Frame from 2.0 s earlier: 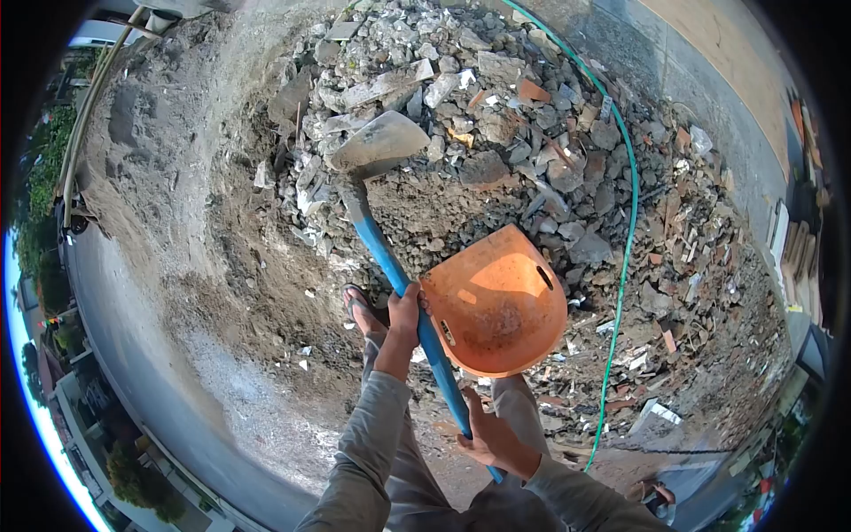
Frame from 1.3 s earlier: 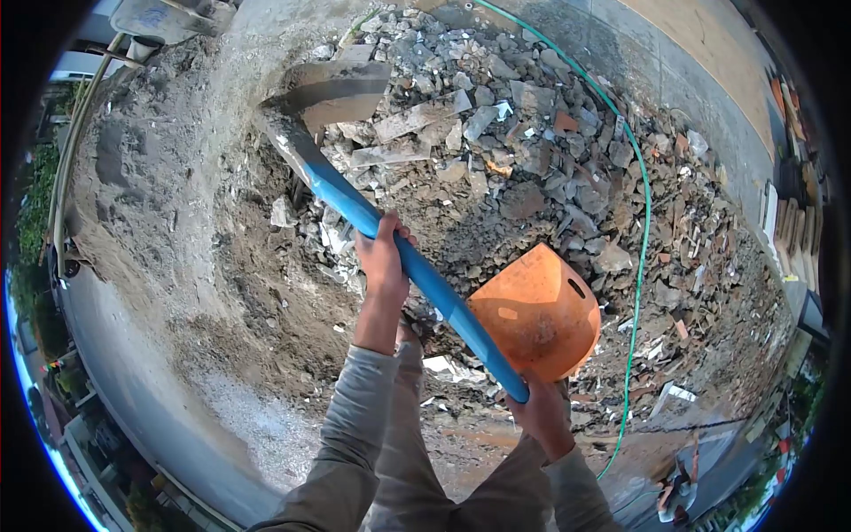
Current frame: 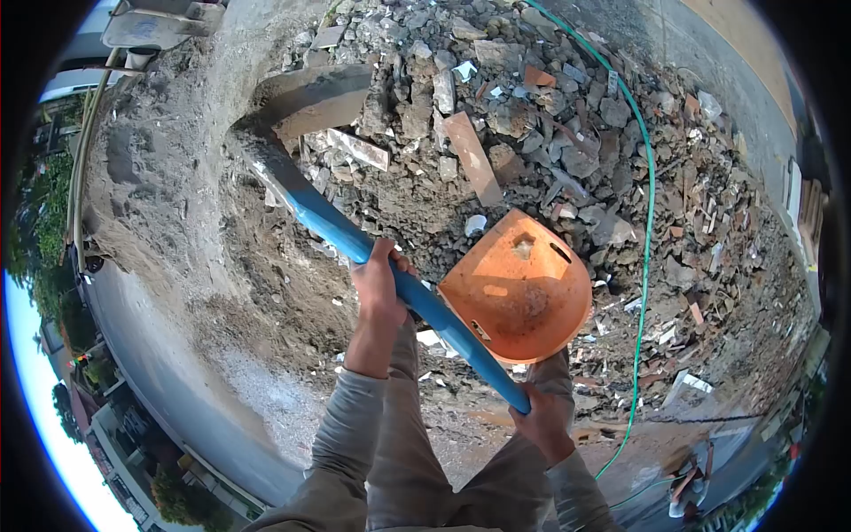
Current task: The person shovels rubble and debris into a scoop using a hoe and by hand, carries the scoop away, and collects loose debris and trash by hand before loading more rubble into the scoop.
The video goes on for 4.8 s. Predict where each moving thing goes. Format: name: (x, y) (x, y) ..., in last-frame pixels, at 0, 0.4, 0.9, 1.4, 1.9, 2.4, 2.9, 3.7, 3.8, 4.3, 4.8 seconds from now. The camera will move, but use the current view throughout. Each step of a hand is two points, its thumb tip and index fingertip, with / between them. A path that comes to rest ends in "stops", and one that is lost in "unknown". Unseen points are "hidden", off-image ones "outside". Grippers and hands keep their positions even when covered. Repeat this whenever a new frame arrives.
hoe with blue handle: (356, 247) (434, 225) (446, 292) (358, 298) (372, 314) (476, 360) (421, 319) (486, 332) (496, 359) (410, 259) (459, 289)
left hand: (390, 236)/(388, 247) (412, 148)/(402, 150) (467, 282)/(450, 283) (393, 296)/(390, 305) (356, 282)/(361, 293) (507, 355)/(503, 363) (424, 293)/(420, 303) (485, 309)/(484, 318) (504, 349)/(500, 359) (451, 246)/(445, 260) (450, 244)/(450, 254)
right hand: (512, 401)/(519, 388) (481, 357)/(489, 340) (537, 472)/(548, 451) (512, 449)/(518, 427) (497, 388)/(498, 363) (613, 472)/(615, 452) (543, 436)/(549, 418) (559, 474)/(569, 463) (566, 491)/(576, 482) (533, 416)/(539, 398) (519, 439)/(525, 426)

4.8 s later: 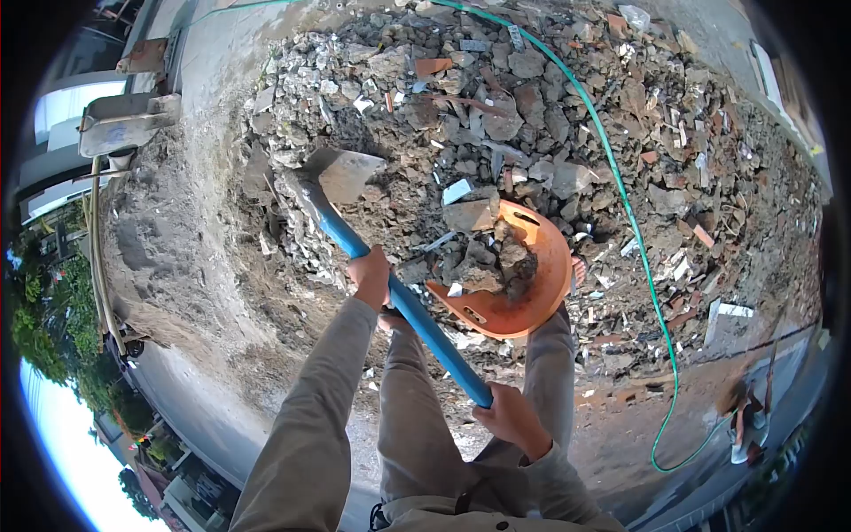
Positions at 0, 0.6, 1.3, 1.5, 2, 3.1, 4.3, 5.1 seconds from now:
hoe with blue handle: (383, 277) (383, 301) (402, 264) (458, 306) (323, 197) (401, 289) (381, 301) (467, 340)
left hand: (378, 242)/(379, 250) (422, 296)/(420, 305) (403, 238)/(400, 245) (478, 296)/(473, 299) (338, 175)/(335, 184) (443, 295)/(435, 303) (416, 292)/(407, 305) (476, 316)/(476, 325)
right hand: (476, 406)/(486, 394) (552, 419)/(555, 405) (494, 403)/(503, 394) (552, 451)/(560, 440) (470, 338)/(477, 318) (536, 443)/(540, 429) (542, 416)/(545, 403) (558, 460)/(568, 450)

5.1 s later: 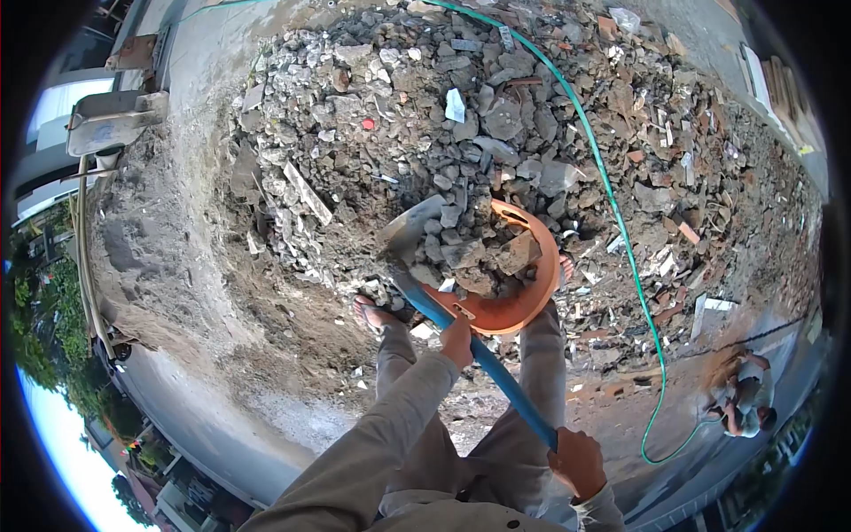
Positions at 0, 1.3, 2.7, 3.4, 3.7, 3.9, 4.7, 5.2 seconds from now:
hoe with blue handle: (459, 335) (367, 310) (352, 311) (303, 323) (319, 307) (348, 318) (330, 355) (410, 326)
left hand: (466, 312)/(467, 321) (389, 291)/(397, 299) (381, 287)/(388, 295) (342, 312)/(343, 319) (307, 282)/(312, 287) (357, 298)/(360, 304) (395, 347)/(393, 355) (439, 306)/(438, 313)
right hand: (553, 451)/(563, 441) (503, 395)/(502, 374) (491, 410)/(497, 395) (479, 412)/(482, 395) (393, 358)/(398, 341) (453, 367)/(457, 350) (549, 435)/(546, 424) (547, 390)/(549, 381)

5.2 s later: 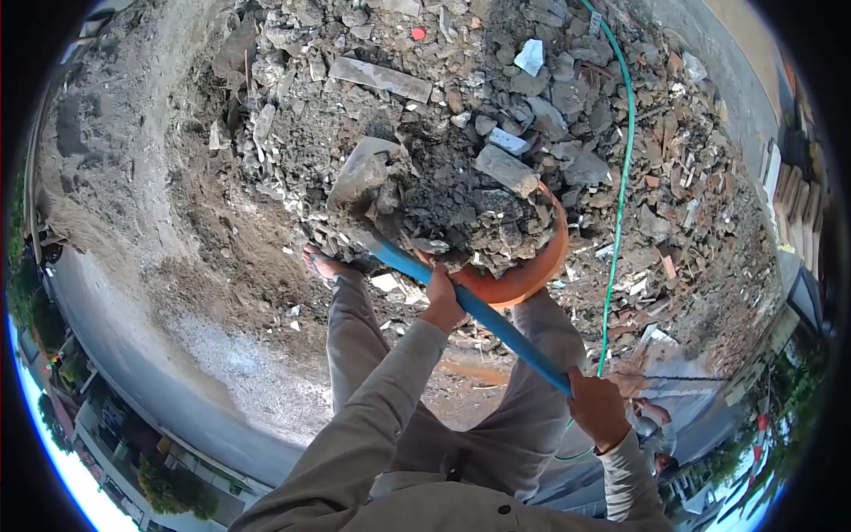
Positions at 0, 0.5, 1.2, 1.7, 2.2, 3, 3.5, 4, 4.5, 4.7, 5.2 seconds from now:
hoe with blue handle: (445, 289) (477, 362) (259, 168) (274, 156) (264, 151) stops
orange plastic scoop: (503, 253) (503, 253) (503, 253) (503, 253) (498, 257) (488, 270) (466, 283) (463, 285) (450, 308) (451, 334) (500, 530)
load of rubble: (485, 219) (485, 219) (485, 219) (485, 219) (479, 216) (477, 229) (462, 248) (460, 245) (454, 262) (458, 281) (556, 438)
left hand: (447, 264)/(446, 273) (519, 361)/(514, 369) (304, 204)/(301, 209) (336, 226)/(358, 216) (418, 253)/(430, 253) (408, 260)/(421, 262) (394, 249)/(411, 252) (387, 250)/(403, 252) (380, 250)/(393, 248) (365, 261)/(381, 257) (369, 385)/(398, 328)
right hand: (573, 390)/(577, 381) (591, 498)/(598, 486) (328, 272)/(332, 248) (577, 204)/(579, 198) (544, 178)/(554, 178) (546, 214)/(559, 211) (521, 246)/(519, 246) (526, 242)/(521, 244) (518, 285)/(513, 281) (527, 315)/(523, 307) (609, 475)/(608, 455)

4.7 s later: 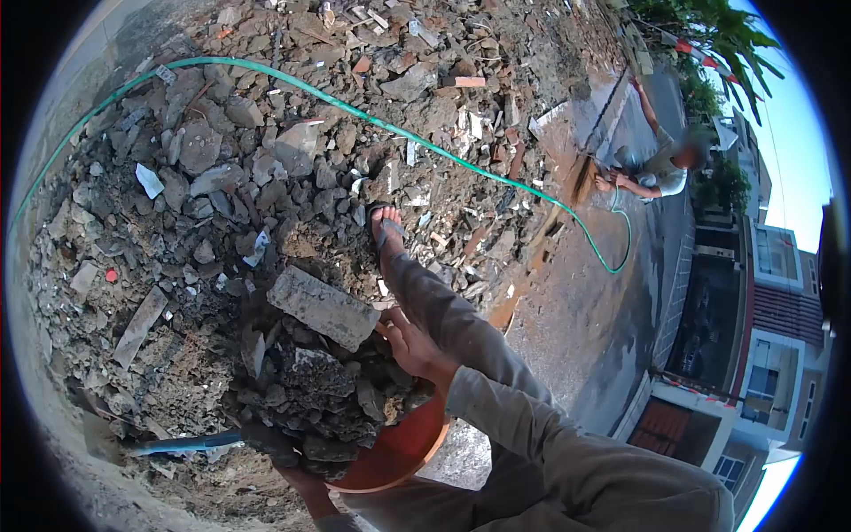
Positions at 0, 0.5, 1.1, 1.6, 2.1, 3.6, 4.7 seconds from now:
orange plastic scoop: (366, 419) outside (695, 317) (755, 167) (717, 51) outside outside
load of rubble: (319, 379) (391, 513) (649, 225) (712, 121) (694, 43) outside outside
left hand: (271, 446)/(278, 426) outside (543, 206)/(518, 201) (690, 20)/(671, 39) outside outside outside
right hand: (390, 322)/(385, 316) (638, 400)/(607, 380) (726, 246)/(697, 248) (758, 194)/(749, 193) (748, 102)/(746, 101) (673, 21)/(668, 21) (631, 4)/(627, 6)

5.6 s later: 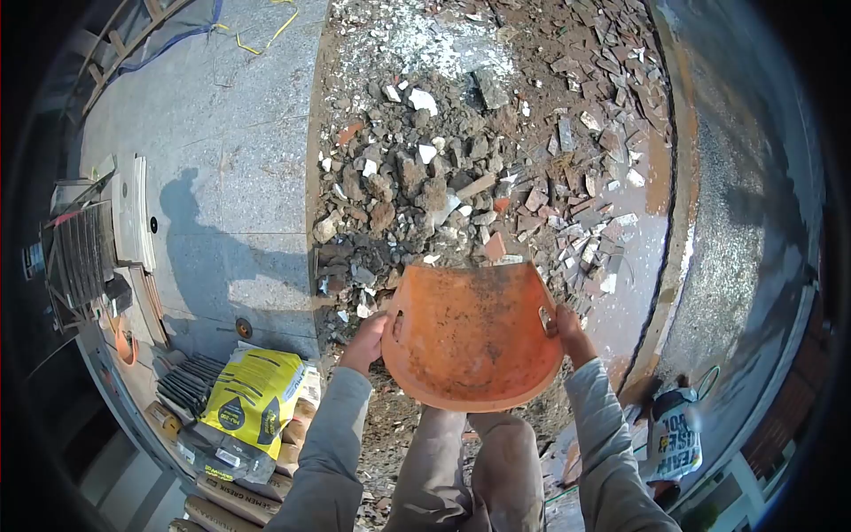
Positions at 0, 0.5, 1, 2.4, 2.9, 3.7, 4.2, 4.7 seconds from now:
orange plastic scoop: (471, 335) (425, 375) (337, 455) (407, 492) (399, 491) (328, 435) (257, 348) (264, 309)
left hand: (389, 310)/(398, 313) (358, 432)/(345, 395) (327, 476)/(338, 468) (407, 514)/(408, 507) (399, 509)/(402, 512) (329, 473)/(331, 463) (252, 405)/(241, 395) (243, 348)/(237, 342)
right hand: (558, 299)/(551, 305) (592, 376)/(589, 374) (619, 461)/(615, 456) (650, 446)/(646, 440) (707, 420)/(703, 404) (635, 368)/(628, 362) (423, 185)/(449, 175) (397, 164)/(433, 155)

